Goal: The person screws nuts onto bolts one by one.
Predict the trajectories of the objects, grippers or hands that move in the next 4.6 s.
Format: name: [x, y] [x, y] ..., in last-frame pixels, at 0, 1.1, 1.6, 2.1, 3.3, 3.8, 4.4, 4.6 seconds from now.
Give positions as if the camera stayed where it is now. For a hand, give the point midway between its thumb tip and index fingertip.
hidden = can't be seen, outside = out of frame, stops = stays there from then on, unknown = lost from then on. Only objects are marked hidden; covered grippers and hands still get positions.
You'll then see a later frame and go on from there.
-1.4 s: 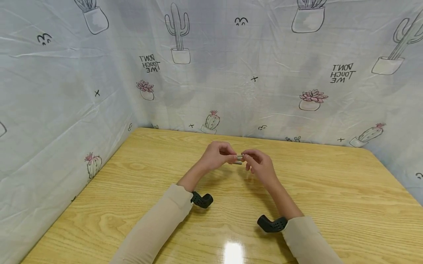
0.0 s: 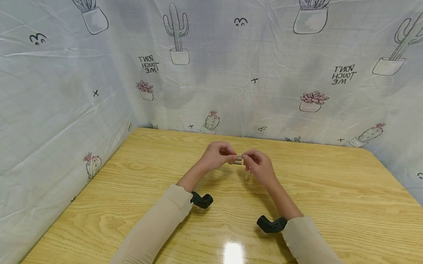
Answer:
right hand: [241, 157] [242, 155] [246, 155] [243, 156] [246, 157] [241, 154] [248, 162] [246, 162]

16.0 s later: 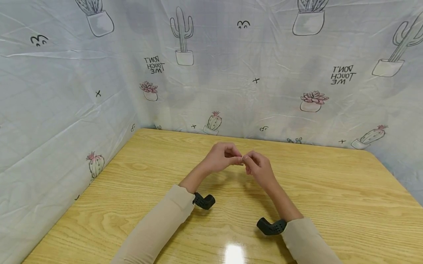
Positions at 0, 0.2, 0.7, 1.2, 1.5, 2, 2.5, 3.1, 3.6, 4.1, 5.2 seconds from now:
silver metal bolt: [242, 158] [245, 160] [242, 153] [245, 154] [244, 153] [246, 155] [247, 157] [247, 159] [250, 158] [247, 154] [251, 158]
right hand: [242, 161] [246, 164] [241, 156] [246, 157] [244, 154] [248, 158] [247, 160] [247, 161] [250, 162] [246, 156] [250, 161]

